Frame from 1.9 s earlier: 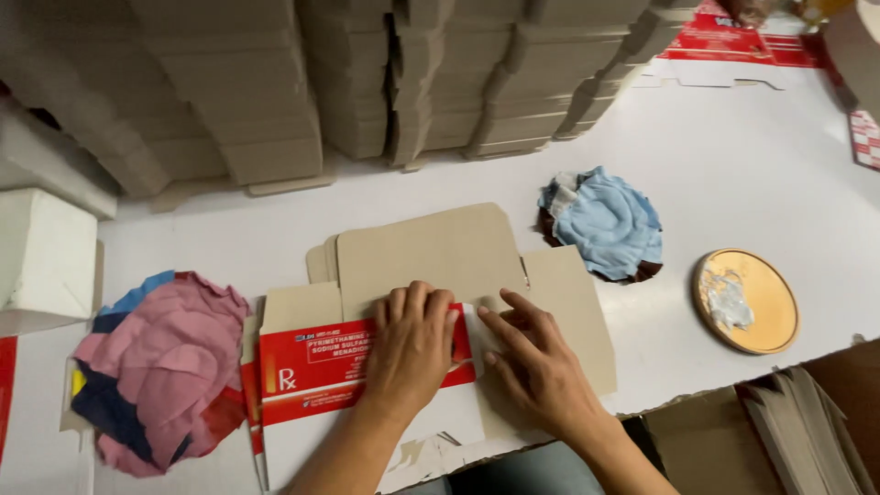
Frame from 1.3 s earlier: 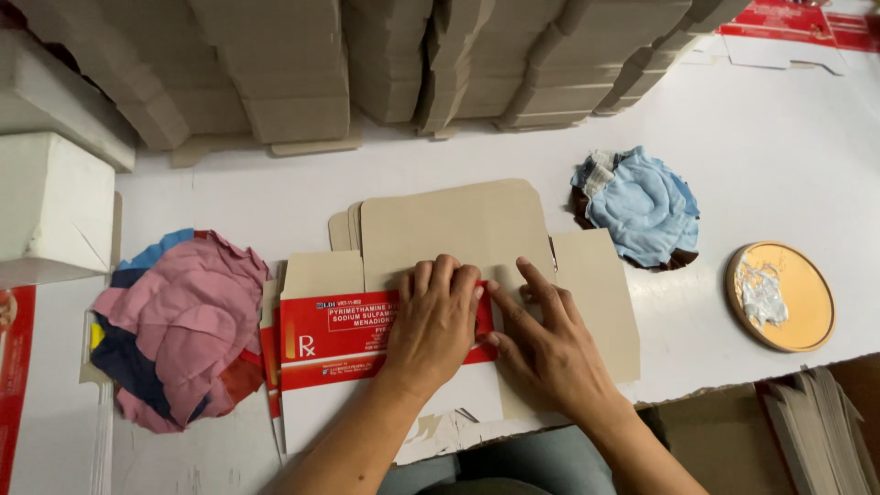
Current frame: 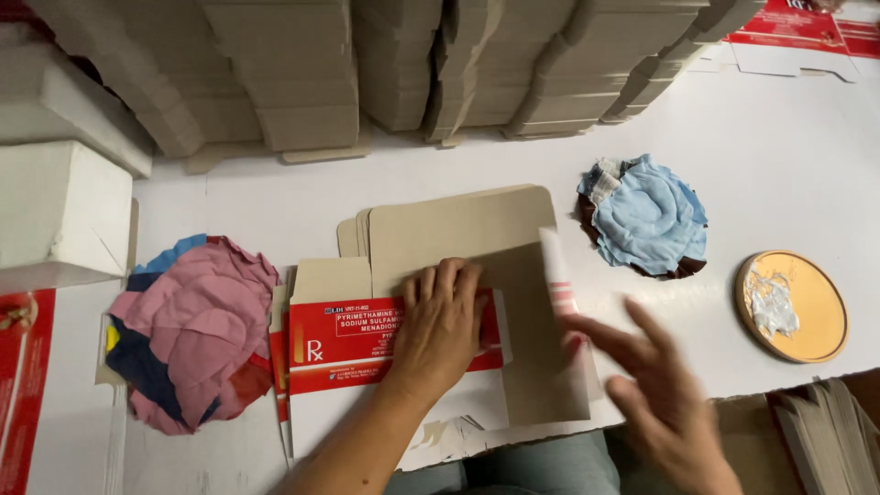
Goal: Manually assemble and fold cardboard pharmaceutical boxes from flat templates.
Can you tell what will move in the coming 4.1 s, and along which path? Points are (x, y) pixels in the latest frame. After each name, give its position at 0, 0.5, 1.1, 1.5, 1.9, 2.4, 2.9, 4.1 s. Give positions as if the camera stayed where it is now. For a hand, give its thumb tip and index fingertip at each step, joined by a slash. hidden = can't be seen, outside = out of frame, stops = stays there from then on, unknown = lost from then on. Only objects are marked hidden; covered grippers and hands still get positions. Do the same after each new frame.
red and white cardboard box template: hidden hidden hidden hidden hidden (429, 136) (474, 298) (471, 313)
left hand: (484, 298)/(479, 273) (480, 297)/(471, 286) (493, 315)/(476, 288) (514, 345)/(508, 268) (513, 345)/(500, 274) (498, 361)/(481, 299) (370, 361)/(351, 315) (420, 328)/(402, 287)
right hand: (598, 358)/(624, 287) (512, 333)/(512, 276) (486, 389)/(520, 272) (516, 316)/(548, 195) outside (561, 367)/(544, 336) (523, 350)/(542, 279) (509, 389)/(533, 282)

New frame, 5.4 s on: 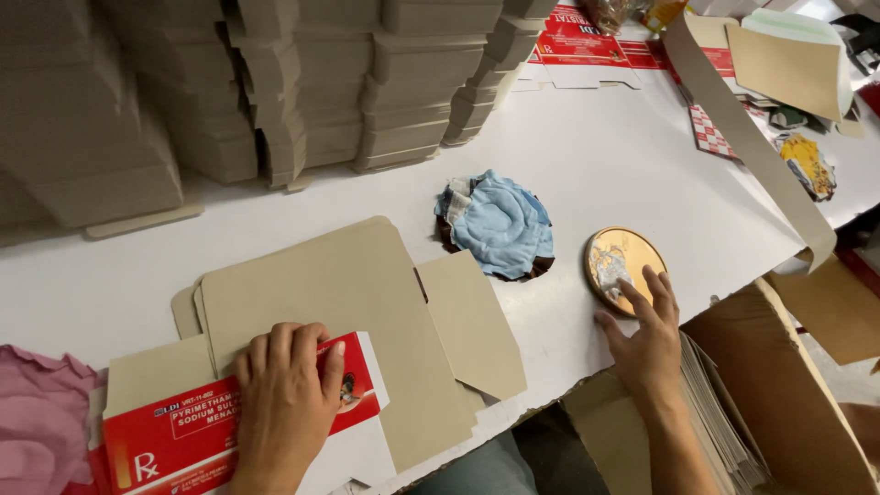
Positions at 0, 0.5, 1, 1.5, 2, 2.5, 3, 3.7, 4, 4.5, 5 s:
left hand: (342, 348)/(320, 339) (343, 352)/(323, 341) (343, 347)/(328, 338) (346, 346)/(331, 339) (343, 344)/(329, 339) (343, 344)/(329, 340) (345, 346)/(333, 341) (341, 349)/(332, 342) (345, 353)/(333, 349) (360, 359)/(333, 343) (359, 355)/(331, 341)
right hand: (596, 317)/(615, 287) (600, 310)/(630, 277) (426, 374)/(400, 335) (392, 368)/(354, 334) (426, 430)/(386, 401) (429, 432)/(393, 404) (504, 353)/(521, 299) (396, 383)/(375, 332) (386, 380)/(373, 316) (370, 445)/(381, 312) (370, 437)/(384, 310)

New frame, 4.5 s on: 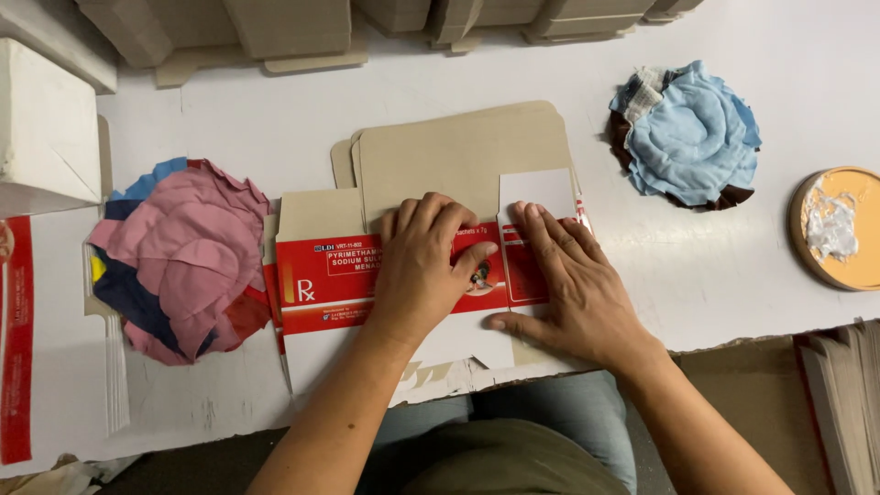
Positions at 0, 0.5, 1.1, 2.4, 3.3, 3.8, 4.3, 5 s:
red and white cardboard box template: (448, 254) (447, 252) (454, 260) (457, 251) (490, 258) hidden hidden hidden
red and white cardboard box template: hidden hidden hidden hidden outside (422, 222) (422, 226) (465, 236)
left hand: (495, 250)/(471, 226) (495, 245)/(469, 223) (542, 316)/(511, 236) (516, 293)/(499, 226) (500, 276)/(494, 213) (206, 231)/(240, 214) unknown
right hand: (490, 333)/(533, 206) (490, 325)/(537, 204) (534, 271)/(539, 203) unknown

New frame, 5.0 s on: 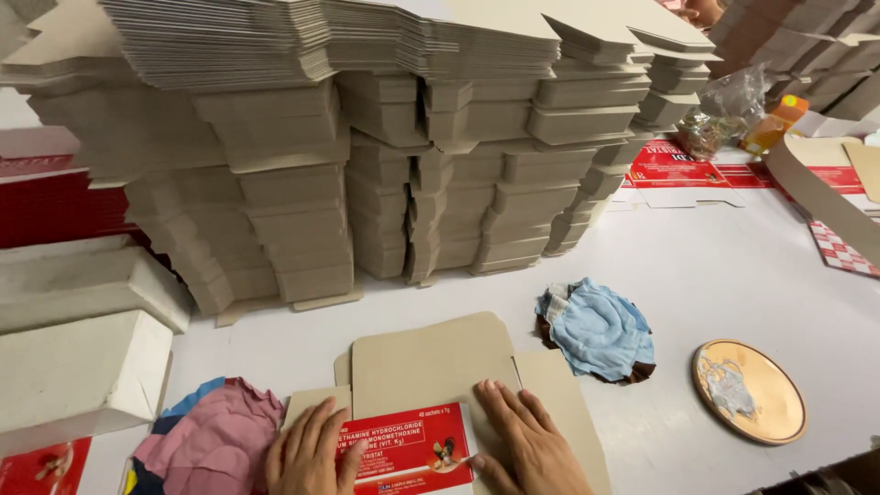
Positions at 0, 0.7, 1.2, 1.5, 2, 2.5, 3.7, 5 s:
red and white cardboard box template: (433, 429) (420, 440) (426, 438) (428, 436) (418, 437) (405, 437) (418, 443) (418, 439)
left hand: (361, 444)/(339, 411) (378, 460)/(339, 435) (388, 463)/(342, 430) (388, 467)/(340, 421) (404, 456)/(395, 385) (426, 424)/(411, 415) (442, 416)/(431, 410) (438, 410)/(430, 408)
right hand: (473, 459)/(490, 384) (463, 466)/(477, 375) outside/(483, 371) outside/(483, 370) outside/(487, 380) (673, 393)/(725, 355) (566, 436)/(555, 397) outside/(467, 473)

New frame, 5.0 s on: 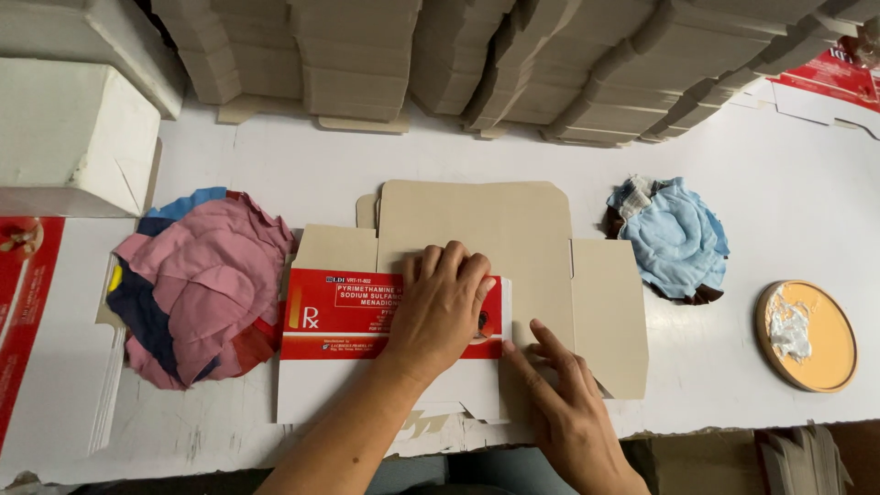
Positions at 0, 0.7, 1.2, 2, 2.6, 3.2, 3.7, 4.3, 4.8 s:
red and white cardboard box template: (461, 302) (461, 304) (462, 304) (448, 295) (447, 303) (445, 289) (442, 285) hidden hidden
red and white cardboard box template: hidden hidden hidden hidden hidden hidden outside (478, 301) (463, 308)
left hand: (493, 280)/(481, 275) (493, 279)/(482, 274) (492, 280)/(480, 273) (485, 279)/(480, 272) (510, 318)/(484, 269) (515, 321)/(509, 263) (511, 319)/(508, 261) (480, 271)/(470, 226) (303, 208)/(305, 188)
right hand: (540, 403)/(508, 351) (554, 363)/(527, 316) (602, 336)/(611, 299) (520, 318)/(528, 261) (480, 378)/(530, 258) unknown

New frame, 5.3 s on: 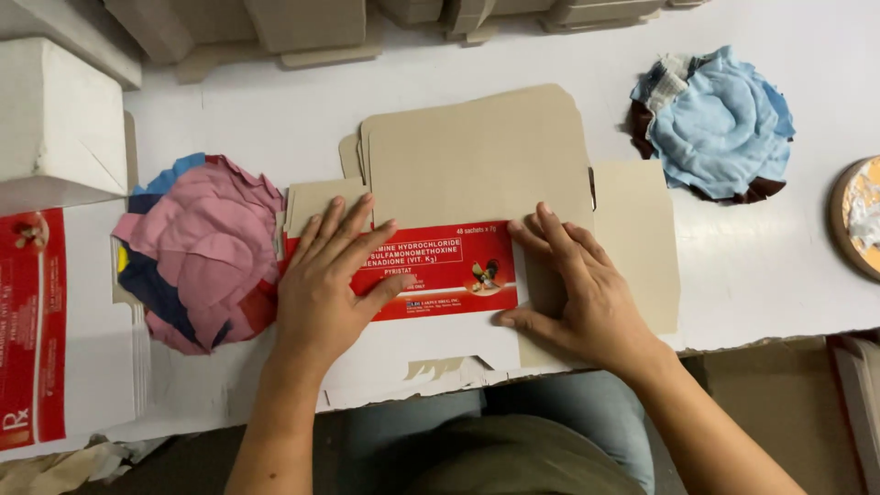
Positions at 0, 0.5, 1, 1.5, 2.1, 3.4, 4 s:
red and white cardboard box template: (467, 247) (451, 258) (448, 241) (462, 243) stops
left hand: (411, 272)/(388, 218) (459, 244)/(456, 211) (471, 231)/(457, 211) (486, 227)/(470, 204) (493, 226)/(478, 212) stops
right hand: (499, 324)/(546, 201) (494, 331)/(543, 216) (837, 264)/outside (841, 260)/outside (542, 263)/(514, 222) (573, 334)/(525, 302) (660, 286)/(717, 210)

